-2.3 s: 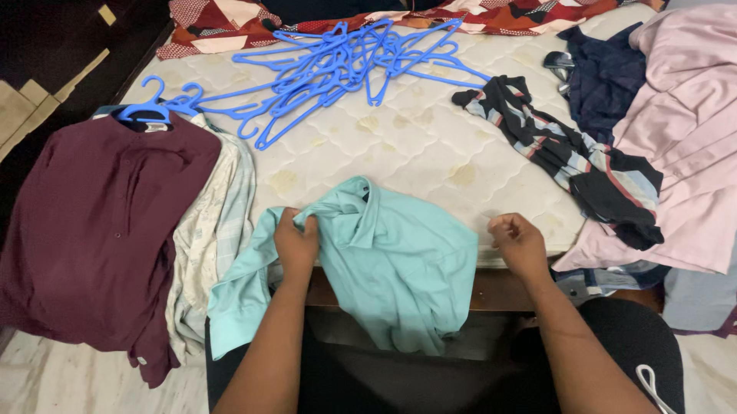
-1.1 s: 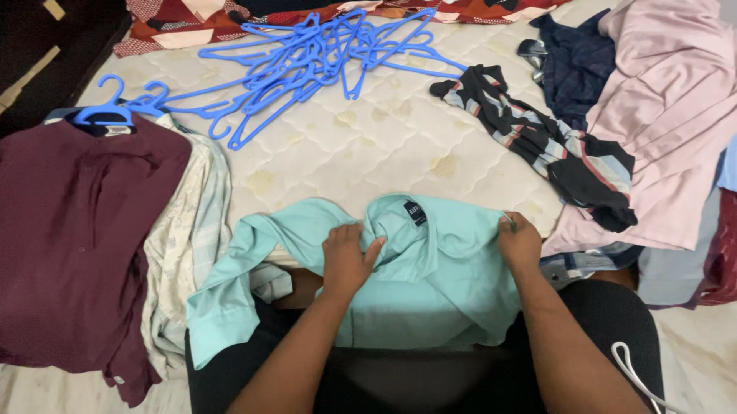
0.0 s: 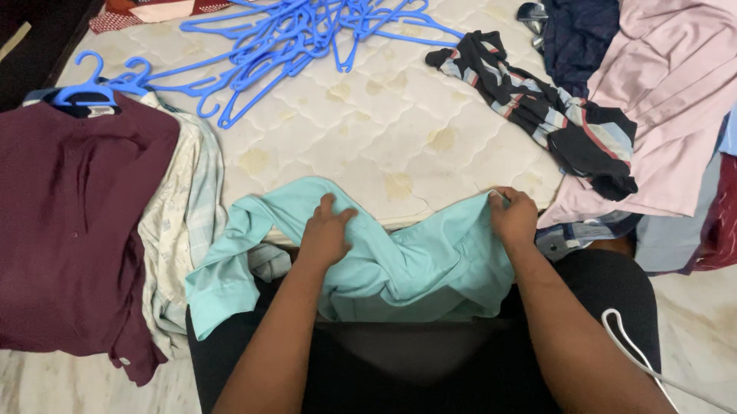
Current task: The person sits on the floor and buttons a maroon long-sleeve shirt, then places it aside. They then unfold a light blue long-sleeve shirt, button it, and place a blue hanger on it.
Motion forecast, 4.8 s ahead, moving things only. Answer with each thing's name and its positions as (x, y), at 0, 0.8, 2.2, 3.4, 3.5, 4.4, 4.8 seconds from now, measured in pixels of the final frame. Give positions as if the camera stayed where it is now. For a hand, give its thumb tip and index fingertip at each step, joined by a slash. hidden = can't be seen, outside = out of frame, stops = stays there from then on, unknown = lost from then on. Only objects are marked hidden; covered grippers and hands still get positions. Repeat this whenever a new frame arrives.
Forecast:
light mint-blue long-sleeve shirt: (397, 274) (385, 266) (358, 274) (393, 276) (389, 275) (370, 275) (339, 271)
left hand: (347, 244)/(354, 213) (277, 197)/(277, 197) (265, 199)/(259, 204) (394, 249)/(377, 234) (394, 248)/(378, 230) (339, 213)/(334, 214) (308, 201)/(315, 210)
right hand: (493, 193)/(498, 189) (462, 245)/(485, 231) (428, 236)/(441, 242) (459, 203)/(461, 202) (459, 201)/(457, 202) (419, 223)/(429, 224) (417, 287)/(435, 262)

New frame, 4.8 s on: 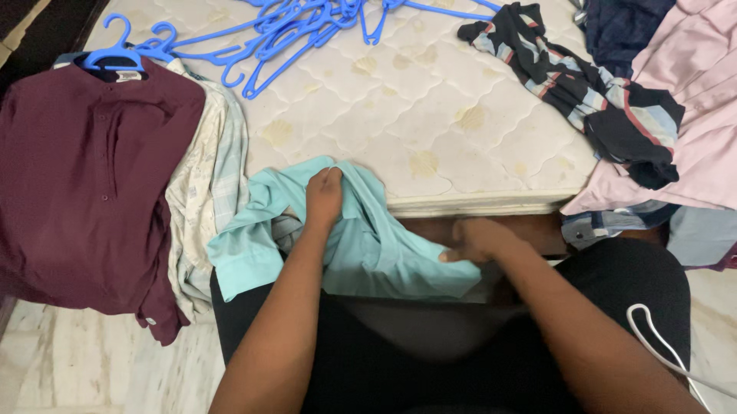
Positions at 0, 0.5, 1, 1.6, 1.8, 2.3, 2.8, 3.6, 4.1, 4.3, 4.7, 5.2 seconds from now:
light mint-blue long-sleeve shirt: (363, 241) (362, 234) (415, 222) (436, 194) (442, 195) (422, 183) (420, 185) (420, 197) (422, 190) (411, 167) (389, 145) (389, 131)
left hand: (335, 169)/(341, 179) (338, 159)/(341, 181) (357, 152)/(351, 166) (331, 175)/(303, 150) (321, 164)/(307, 161) (253, 147)/(235, 135) (328, 128)/(304, 126) (345, 161)/(349, 141) (318, 128)/(324, 136) (298, 87)/(301, 99) (332, 81)/(314, 64) (342, 84)/(322, 67)
right hand: (442, 261)/(460, 238) (439, 254)/(444, 257) (556, 151)/(568, 142) (524, 154)/(559, 125) (523, 150)/(549, 129) (548, 140)/(554, 136) (519, 142)/(533, 133) (515, 140)/(538, 103) (534, 118)/(535, 118) (544, 84)/(541, 88) (459, 72)/(464, 58) (455, 91)/(469, 64)

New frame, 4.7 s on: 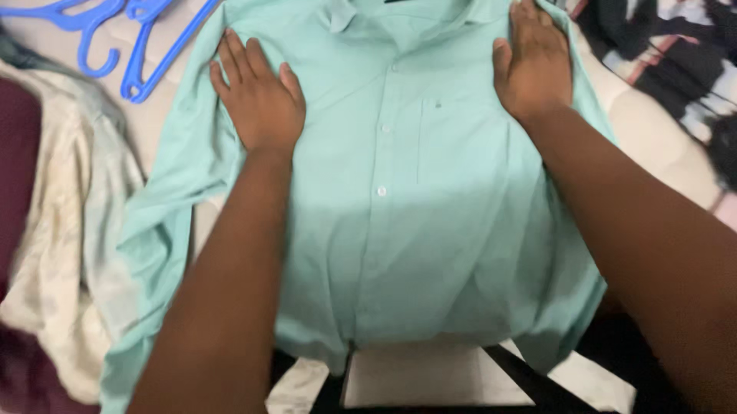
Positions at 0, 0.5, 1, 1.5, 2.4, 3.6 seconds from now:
light mint-blue long-sleeve shirt: (386, 173) (386, 153) (396, 173) (401, 188) (404, 195) (406, 206)
left hand: (284, 67)/(246, 39) (299, 77)/(262, 42) (285, 258)/(261, 223) (273, 239)/(228, 223) (243, 216)/(251, 231) (276, 236)/(290, 243)
right hand: (508, 40)/(520, 11) (499, 80)/(530, 26) (598, 284)/(619, 243) (725, 252)/(723, 232) (583, 295)/(581, 290) (589, 274)/(601, 288)

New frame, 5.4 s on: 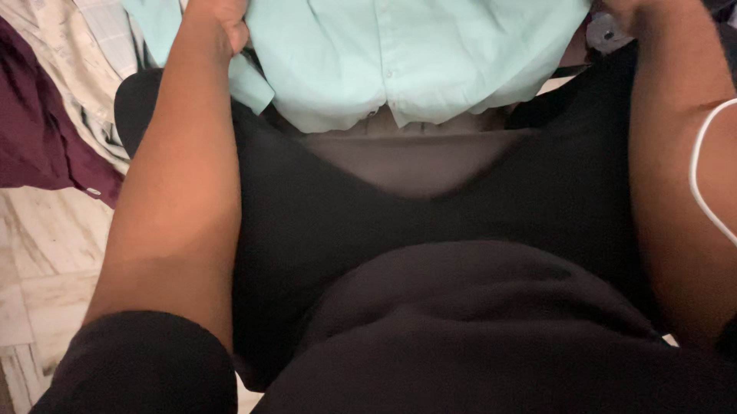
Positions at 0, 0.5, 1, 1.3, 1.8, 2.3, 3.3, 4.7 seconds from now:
light mint-blue long-sleeve shirt: (391, 40) (404, 48) (392, 17) outside outside outside outside outside
left hand: outside outside/(260, 7) (217, 10)/(207, 17) (263, 82)/(249, 68) (152, 4)/(107, 1) outside outside outside

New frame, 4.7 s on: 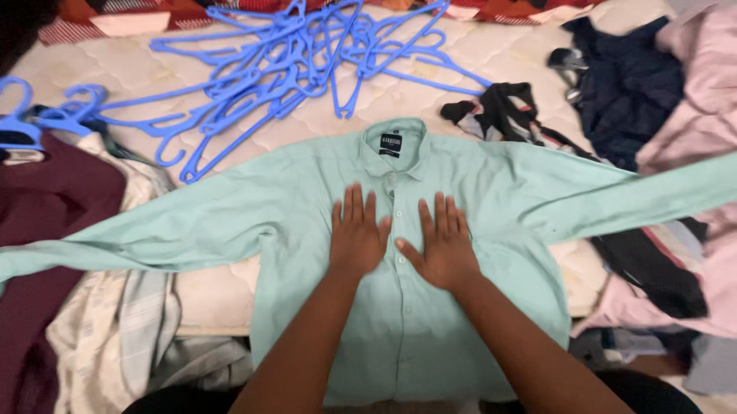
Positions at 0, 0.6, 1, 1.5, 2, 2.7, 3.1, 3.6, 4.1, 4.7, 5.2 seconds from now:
light mint-blue long-sleeve shirt: (403, 265) (403, 265) (411, 255) (411, 259) (413, 282) (409, 311) (407, 311) (409, 313) (413, 313) stops
left hand: (387, 221)/(367, 193) (303, 347)/(291, 340) (293, 281)/(272, 275) (285, 286)/(276, 282) (278, 349)/(272, 344) (395, 328)/(393, 282) (394, 331)/(401, 281) (397, 328)/(413, 280) (415, 313)/(422, 288) (408, 306)/(408, 295) (401, 303)/(402, 292)
right hand: (401, 243)/(427, 200) (493, 351)/(510, 312) (542, 280)/(565, 273) (544, 287)/(545, 290) (580, 318)/(589, 324) (422, 306)/(428, 305) (413, 298)/(425, 304) (412, 309)/(427, 309) (427, 305)/(432, 308) (429, 305)/(433, 311) (432, 292)/(435, 307)

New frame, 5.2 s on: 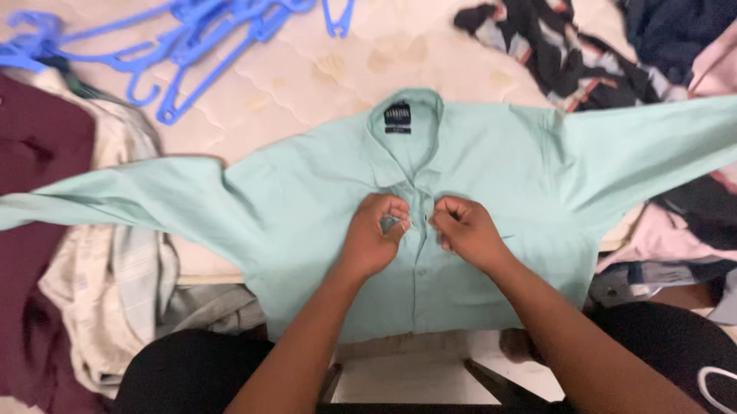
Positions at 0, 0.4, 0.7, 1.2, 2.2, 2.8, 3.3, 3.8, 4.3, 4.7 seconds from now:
left hand: (400, 226)/(401, 214) (398, 235)/(405, 222) (400, 263)/(412, 251) (395, 281)/(429, 264) (418, 278)/(418, 285) (410, 271)/(412, 263) (416, 325)/(417, 302) (410, 330)/(419, 288) (419, 334)/(427, 295) (411, 323)/(419, 292)
right hand: (434, 213)/(438, 228) (458, 209)/(453, 217) (437, 274)/(438, 278) (423, 272)/(440, 276) (432, 279)/(446, 285) (442, 272)/(452, 282) (425, 341)/(425, 341) (431, 328)/(439, 327) (422, 316)/(438, 322) (430, 308)/(436, 314)

